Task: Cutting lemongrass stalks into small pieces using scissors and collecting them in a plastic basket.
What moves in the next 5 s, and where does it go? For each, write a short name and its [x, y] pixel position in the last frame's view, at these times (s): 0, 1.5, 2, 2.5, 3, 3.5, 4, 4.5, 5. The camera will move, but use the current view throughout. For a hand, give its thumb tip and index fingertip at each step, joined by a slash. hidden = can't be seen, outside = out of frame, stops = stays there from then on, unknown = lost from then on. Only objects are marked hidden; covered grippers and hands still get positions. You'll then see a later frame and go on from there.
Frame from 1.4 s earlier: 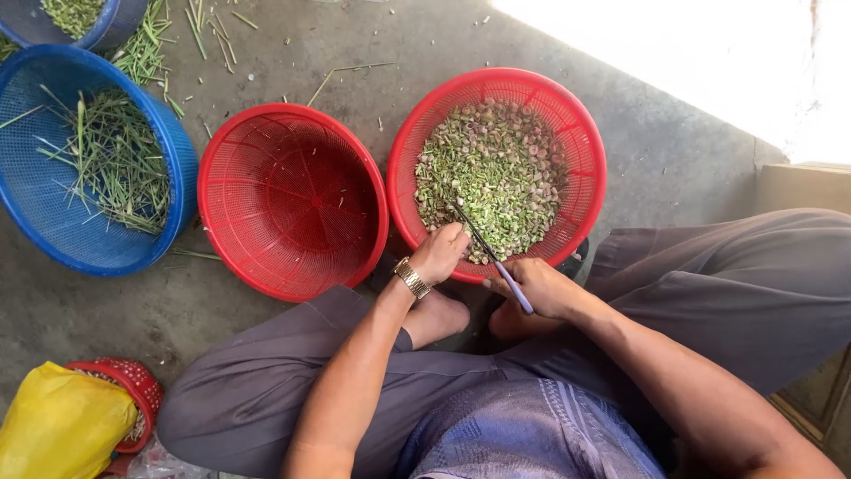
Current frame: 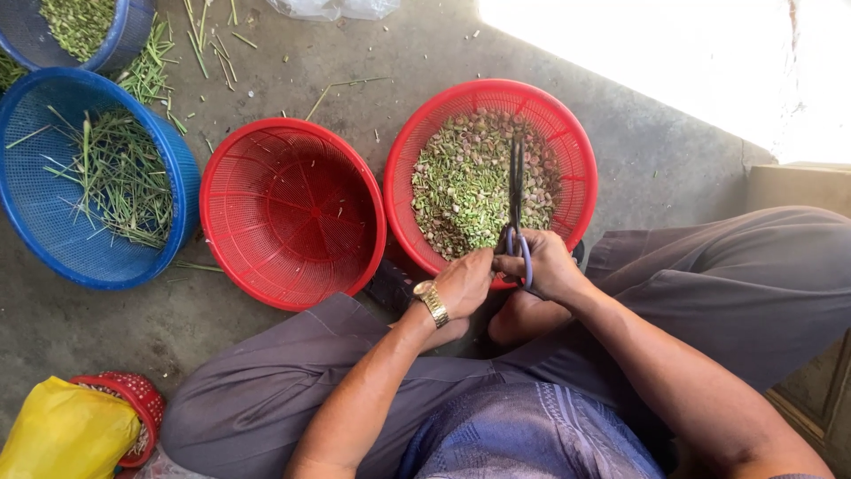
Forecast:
scissors with purple handles: [515, 220] [533, 203] [492, 259] [495, 255] [491, 269] [486, 265] [492, 257] [502, 231] [519, 209]
small bunch of short lemongrass stubs: [489, 265] [486, 236] [448, 219] [447, 215] [457, 232] [445, 224] [467, 235] [488, 263] [488, 241]
left hand: [487, 274]/[487, 269] [474, 242]/[476, 255] [449, 218]/[464, 227] [448, 224]/[451, 240] [459, 241]/[454, 256] [448, 226]/[452, 241] [468, 248]/[466, 255] [477, 270]/[479, 272] [483, 243]/[482, 237]
right hand: [499, 267]/[502, 263] [495, 234]/[499, 233] [482, 270]/[495, 275] [485, 267]/[501, 291] [481, 288]/[508, 300] [480, 283]/[499, 285] [484, 279]/[507, 293] [492, 268]/[497, 263] [489, 249]/[496, 250]

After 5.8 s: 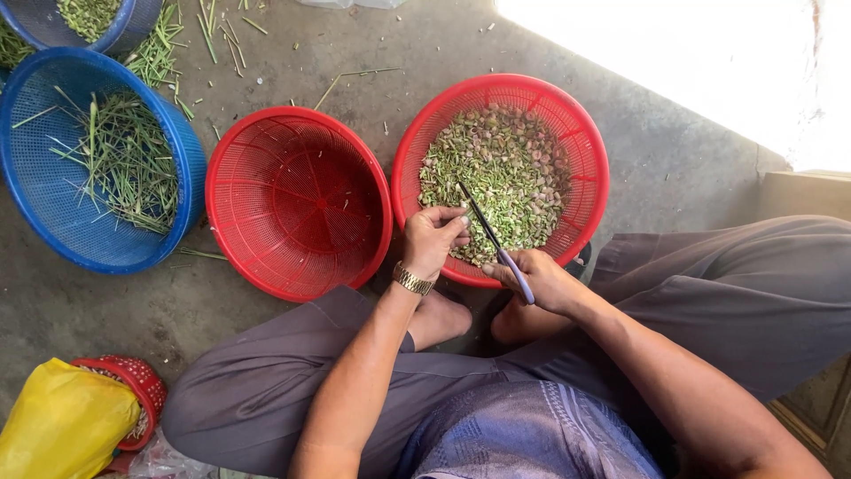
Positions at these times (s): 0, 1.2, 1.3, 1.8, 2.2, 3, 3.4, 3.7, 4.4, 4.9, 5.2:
scissors with purple handles: [499, 247] [501, 249] [500, 247] [500, 248] [499, 249] [499, 246] [497, 244] [499, 246] [498, 250] [515, 223] [513, 222]
left hand: [465, 219]/[463, 212] [467, 219]/[466, 214] [459, 216]/[458, 210] [467, 221]/[468, 212] [471, 222]/[467, 215] [464, 221]/[465, 213] [454, 211]/[453, 206] [466, 219]/[465, 213] [462, 214]/[453, 211] [427, 210]/[405, 191] [417, 201]/[394, 183]
right hand: [489, 275]/[511, 290] [490, 272]/[508, 291] [493, 267]/[505, 287] [492, 269]/[505, 288] [489, 268]/[500, 284] [490, 266]/[503, 286] [494, 259]/[501, 284] [492, 264]/[505, 285] [488, 268]/[504, 287] [506, 263]/[533, 266] [506, 267]/[532, 266]

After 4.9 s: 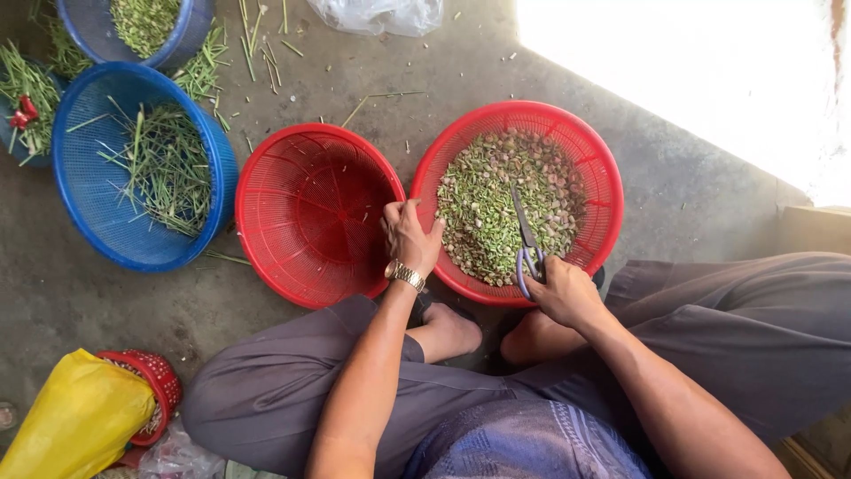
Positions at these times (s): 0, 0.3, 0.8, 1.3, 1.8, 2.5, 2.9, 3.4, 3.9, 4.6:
scissors with purple handles: [528, 239] [526, 240] [521, 244] [527, 237] [511, 250] stops
smaller red plastic basket: [320, 216] [319, 218] [305, 223] [323, 213] [328, 179] [301, 139] [224, 156] [105, 281] [233, 360] [299, 243]
left hand: [442, 223]/[421, 204] [433, 214]/[412, 196] [419, 199]/[405, 182] [410, 194]/[401, 191] [401, 229]/[400, 214] [246, 197]/[251, 200] [172, 234]/[157, 209] [125, 374]/[97, 375] [276, 398]/[262, 398] [282, 361]/[263, 348]
right hand: [518, 279]/[545, 283] [518, 283]/[544, 283] [521, 285]/[545, 277] [525, 291]/[550, 263] [529, 283]/[549, 262] [518, 277]/[540, 258] [527, 284]/[549, 279] [546, 273]/[561, 252] [526, 270]/[535, 236] [491, 214]/[501, 186]

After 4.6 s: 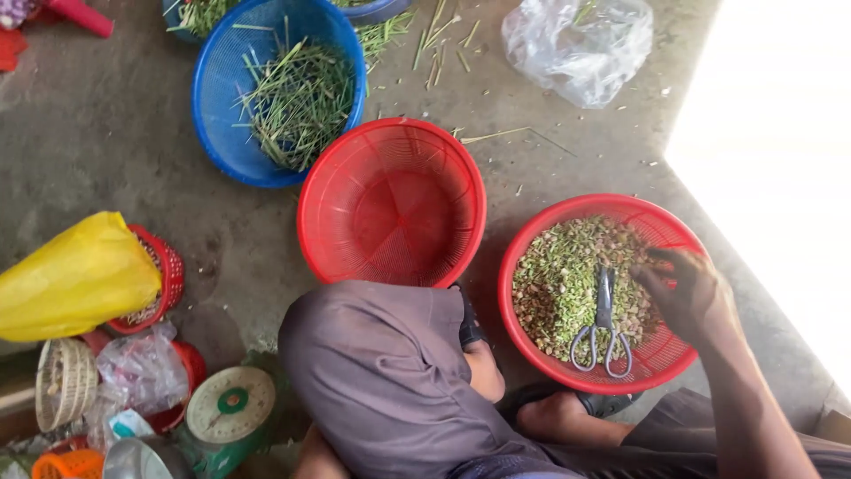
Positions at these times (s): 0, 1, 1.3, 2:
smaller red plastic basket: [391, 209] [410, 258] stops
left hand: [340, 305]/[331, 284] outside outside outside
right hand: [637, 273]/[649, 253] [599, 171]/[698, 162] [606, 172]/[708, 163] [608, 165]/[701, 157]

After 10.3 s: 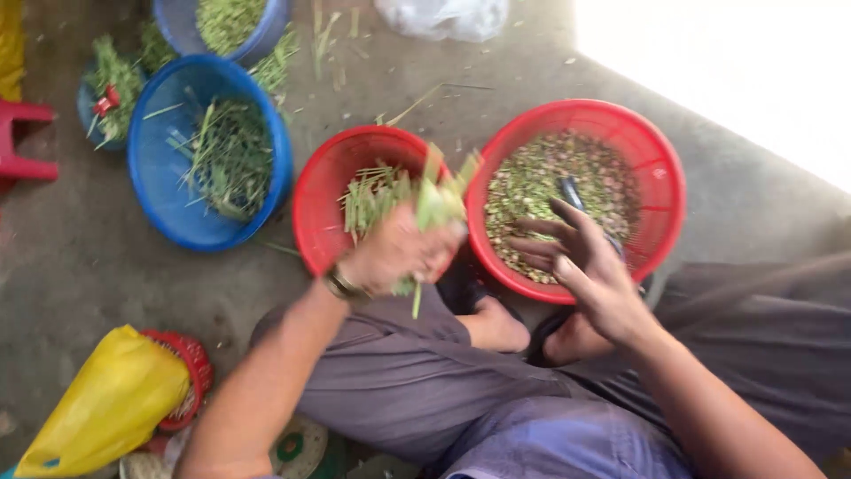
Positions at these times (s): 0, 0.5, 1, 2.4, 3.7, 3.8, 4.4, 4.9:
scissors with purple handles: [585, 220] [585, 220] [585, 220] [583, 209] [552, 249] [552, 249] [555, 245] [554, 257]
slim bundle of lemongrass stalks: [433, 220] [541, 267] [510, 273] [498, 221] [488, 231] [493, 234] [494, 229] [504, 246]
left hand: [454, 233]/[456, 233] [555, 283]/[560, 271] [544, 267]/[544, 259] [510, 232]/[506, 216] [513, 218]/[518, 205] [514, 230]/[516, 223] [516, 222]/[513, 219] [527, 244]/[530, 239]
right hand: [557, 264]/[551, 202] [558, 241]/[550, 199] [540, 229]/[519, 201] [584, 245]/[586, 245] [550, 278]/[561, 273] [550, 277]/[562, 274] [549, 258]/[557, 279] [538, 271]/[555, 283]

